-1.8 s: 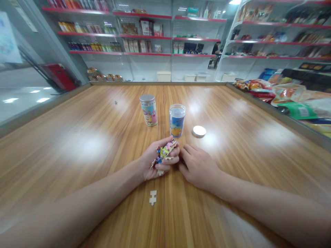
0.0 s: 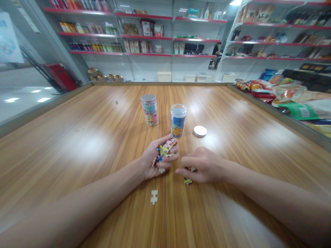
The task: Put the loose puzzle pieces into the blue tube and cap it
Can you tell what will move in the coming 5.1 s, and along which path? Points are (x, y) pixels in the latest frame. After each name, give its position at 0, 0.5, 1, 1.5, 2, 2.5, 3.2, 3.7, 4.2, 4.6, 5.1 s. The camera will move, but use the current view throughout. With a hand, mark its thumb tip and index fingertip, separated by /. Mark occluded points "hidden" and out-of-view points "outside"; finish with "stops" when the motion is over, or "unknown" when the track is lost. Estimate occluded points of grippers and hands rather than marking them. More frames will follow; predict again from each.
small bunch of yellow and blue puzzle pieces: (189, 176) (193, 186) (195, 189) (195, 189) (229, 99) (181, 108) hidden hidden hidden hidden hidden
right hand: (179, 171)/(190, 173) (180, 184)/(191, 180) (182, 194)/(194, 189) (182, 189)/(195, 188) (216, 80)/(216, 110) (185, 63)/(188, 84) (168, 83)/(178, 97) (174, 86)/(177, 93) unknown

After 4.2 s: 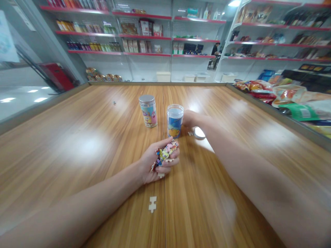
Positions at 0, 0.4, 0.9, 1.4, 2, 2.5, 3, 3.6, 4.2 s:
round silver lid: (200, 133) (200, 133) (203, 139) stops
large handful of colorful puzzle pieces: (165, 154) (165, 154) (165, 155) (165, 154) (164, 153) (148, 138) (143, 133) stops
small pale puzzle piece: (190, 134) (191, 135) (187, 132) (187, 132) (179, 98) hidden hidden hidden hidden
left hand: (173, 140)/(175, 149) (173, 140)/(175, 149) (173, 140)/(175, 149) (172, 140)/(176, 149) (173, 140)/(175, 148) (152, 125)/(156, 130) (146, 121)/(150, 124) stops

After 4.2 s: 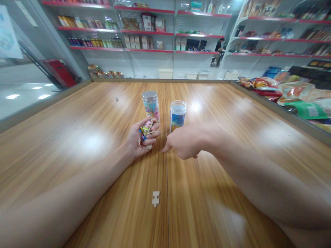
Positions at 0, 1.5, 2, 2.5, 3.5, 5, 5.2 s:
blue puzzle tube: (178, 116) (178, 116) (178, 116) (178, 116) (178, 116) (164, 147) (164, 148)
large handful of colorful puzzle pieces: (146, 130) (148, 132) (148, 131) (148, 132) (150, 133) (153, 100) (156, 99)
left hand: (150, 118)/(153, 122) (153, 119)/(154, 124) (154, 120)/(154, 125) (154, 120)/(155, 125) (155, 120)/(156, 124) (155, 70)/(150, 90) (155, 60)/(152, 91)
right hand: (186, 155)/(166, 153) (206, 217)/(178, 197) outside outside (160, 141)/(164, 142) (157, 162)/(163, 127) (157, 162)/(162, 127)

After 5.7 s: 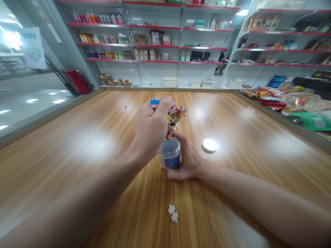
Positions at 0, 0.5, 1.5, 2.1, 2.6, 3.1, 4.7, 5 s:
blue puzzle tube: (170, 154) (172, 154) (179, 151) (181, 156) (176, 170) (176, 175) hidden (183, 153)
large handful of colorful puzzle pieces: (173, 116) (171, 116) (178, 128) (179, 135) (170, 127) (173, 130) hidden hidden
left hand: (176, 96)/(172, 113) (172, 98)/(169, 114) (180, 109)/(175, 126) (179, 114)/(171, 132) (180, 114)/(179, 132) (186, 122)/(183, 136) (191, 136)/(195, 139) (185, 137)/(196, 145)
right hand: (164, 167)/(169, 135) (165, 167)/(171, 134) (165, 163)/(190, 120) (168, 166)/(187, 127) (182, 143)/(183, 112) (181, 148)/(186, 116) (179, 168)/(177, 170) (183, 226)/(172, 226)

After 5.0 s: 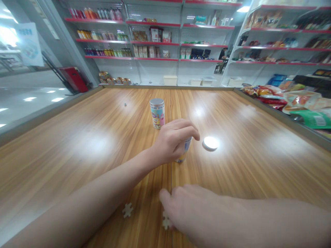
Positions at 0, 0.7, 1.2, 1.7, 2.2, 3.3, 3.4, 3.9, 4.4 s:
blue puzzle tube: (184, 151) (185, 146) (188, 137) (185, 135) (181, 131) stops
white interlocked puzzle pieces: (166, 220) (166, 220) (166, 220) (166, 220) (166, 220) (166, 220) (166, 220) (185, 182) (185, 186)
cream-backed puzzle piece: (128, 210) (128, 210) (128, 210) (128, 210) (128, 210) (177, 166) (177, 166) hidden hidden
left hand: (186, 135)/(198, 142) (185, 132)/(194, 132) (195, 141)/(191, 136) (189, 132)/(187, 135) (185, 125)/(186, 132) (185, 126)/(185, 133) stops
right hand: (183, 224)/(173, 224) (157, 227)/(159, 219) (175, 205)/(171, 203) (171, 208)/(174, 200) (155, 217)/(132, 196) (185, 165)/(184, 170) (185, 167)/(187, 170) (189, 188)/(190, 183) (187, 191)/(188, 183)

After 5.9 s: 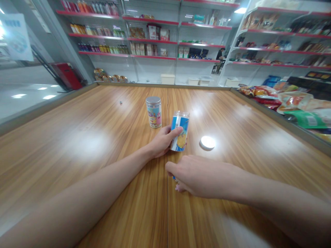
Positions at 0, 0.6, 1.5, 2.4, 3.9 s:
blue and red puzzle piece: (175, 179) (179, 181) (185, 183) hidden hidden
left hand: (183, 127)/(182, 131) (184, 128)/(182, 132) (184, 129)/(183, 132) (188, 147)/(184, 126) (190, 150)/(189, 129)
right hand: (180, 187)/(180, 180) (181, 188)/(184, 185) (190, 177)/(185, 183) (193, 180)/(189, 184) (229, 235)/(215, 225)

